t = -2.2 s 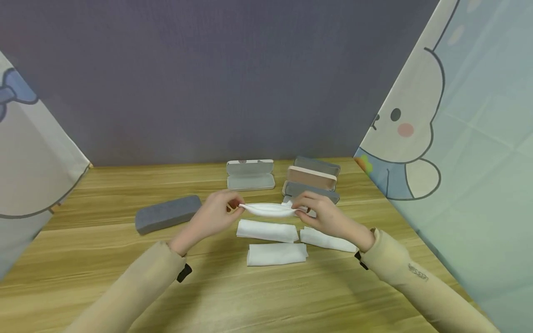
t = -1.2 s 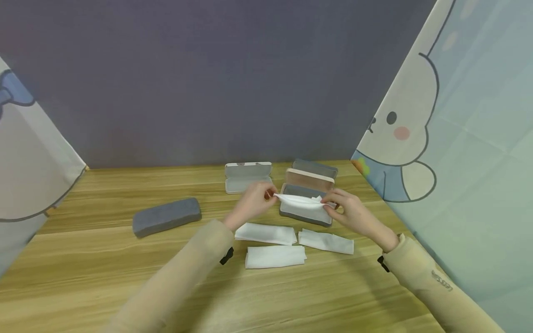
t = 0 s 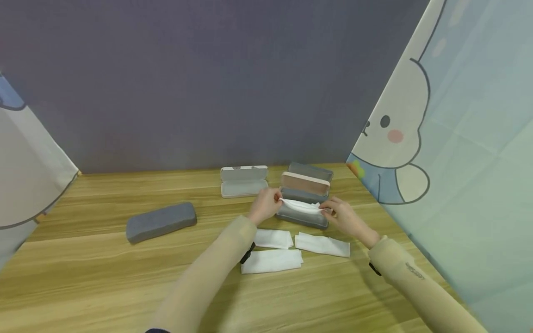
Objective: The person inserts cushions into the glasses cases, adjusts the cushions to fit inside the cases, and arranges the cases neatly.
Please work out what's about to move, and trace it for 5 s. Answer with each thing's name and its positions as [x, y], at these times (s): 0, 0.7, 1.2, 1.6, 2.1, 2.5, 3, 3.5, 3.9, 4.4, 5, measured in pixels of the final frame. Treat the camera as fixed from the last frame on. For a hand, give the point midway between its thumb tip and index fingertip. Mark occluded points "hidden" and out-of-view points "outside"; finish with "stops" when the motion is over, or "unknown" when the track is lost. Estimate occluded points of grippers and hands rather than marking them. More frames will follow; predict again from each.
left hand: [282, 204] [280, 210] [282, 214] [283, 213] [284, 205] [281, 196] [282, 193] [284, 194] stops
right hand: [322, 214] [317, 222] [317, 224] [319, 222] [324, 219] [329, 213] [334, 208] [330, 207] stops

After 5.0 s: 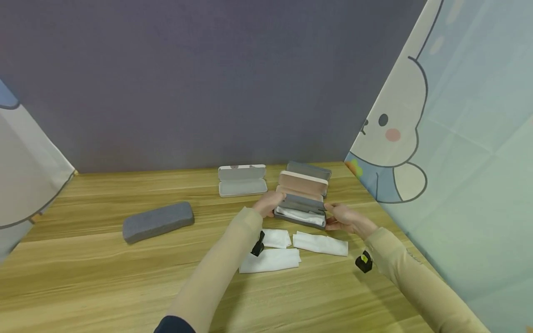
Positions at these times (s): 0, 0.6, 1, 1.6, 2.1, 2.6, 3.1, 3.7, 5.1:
gray case with glasses logo: [301, 210] [301, 211] [301, 211] [301, 211] [301, 211] [301, 213] [301, 214] [288, 212] [224, 221]
left hand: [284, 196] [283, 197] [283, 198] [278, 203] [279, 202] [273, 213] [278, 209] [265, 209] [192, 231]
right hand: [328, 209] [328, 211] [327, 212] [327, 214] [327, 215] [326, 221] [326, 221] [311, 217] [246, 216]

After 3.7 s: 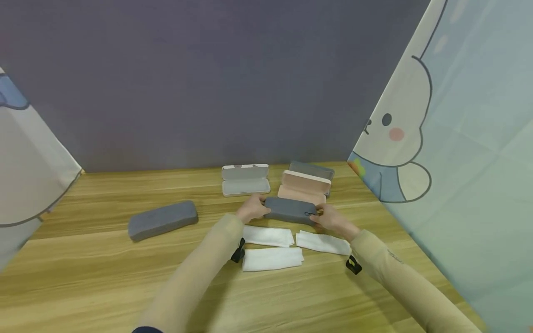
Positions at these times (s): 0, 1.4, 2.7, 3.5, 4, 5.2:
gray case with glasses logo: [291, 211] [228, 220] [172, 242] stops
left hand: [268, 208] [196, 229] [130, 258] [127, 253] [142, 225] [240, 219]
right hand: [314, 216] [249, 216] [195, 233] [200, 230] [235, 212] [298, 211]

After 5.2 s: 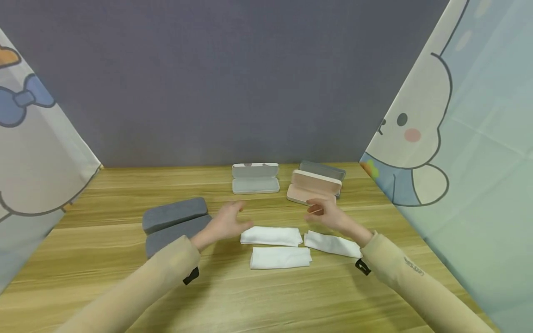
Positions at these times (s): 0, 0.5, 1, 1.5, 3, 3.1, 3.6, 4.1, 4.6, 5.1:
folded white cloth cushion: [271, 236] [271, 236] [271, 236] [270, 231] [267, 223] [267, 222] [265, 213] [266, 204] [278, 193] [295, 186]
left hand: [248, 217] [251, 226] [250, 231] [250, 238] [248, 230] [247, 229] [246, 218] [249, 206] [261, 191] [278, 182]
right hand: [307, 212] [304, 222] [300, 228] [298, 239] [298, 230] [298, 229] [299, 220] [302, 210] [313, 199] [329, 190]

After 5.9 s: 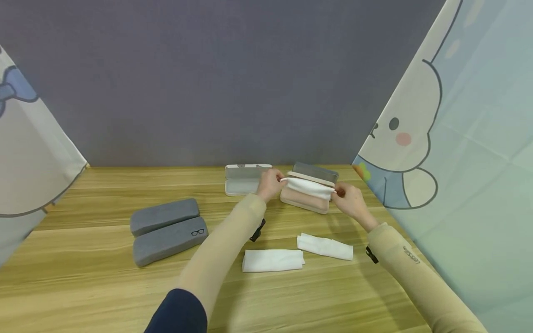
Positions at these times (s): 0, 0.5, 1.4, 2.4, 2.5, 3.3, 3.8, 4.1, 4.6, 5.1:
folded white cloth cushion: [309, 189] [313, 192] [308, 198] stops
left hand: [286, 182] [291, 186] [289, 193] [288, 194] [289, 195] [288, 179] stops
right hand: [336, 194] [339, 198] [331, 204] [328, 205] [329, 204] [333, 195] stops

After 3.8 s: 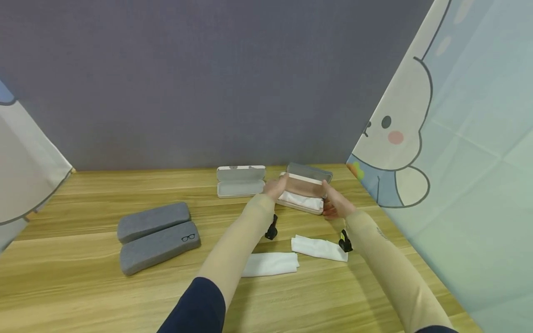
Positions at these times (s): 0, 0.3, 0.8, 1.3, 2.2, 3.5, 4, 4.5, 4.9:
left hand: [281, 177] [282, 178] [282, 179] [283, 181] [284, 182] [282, 187] stops

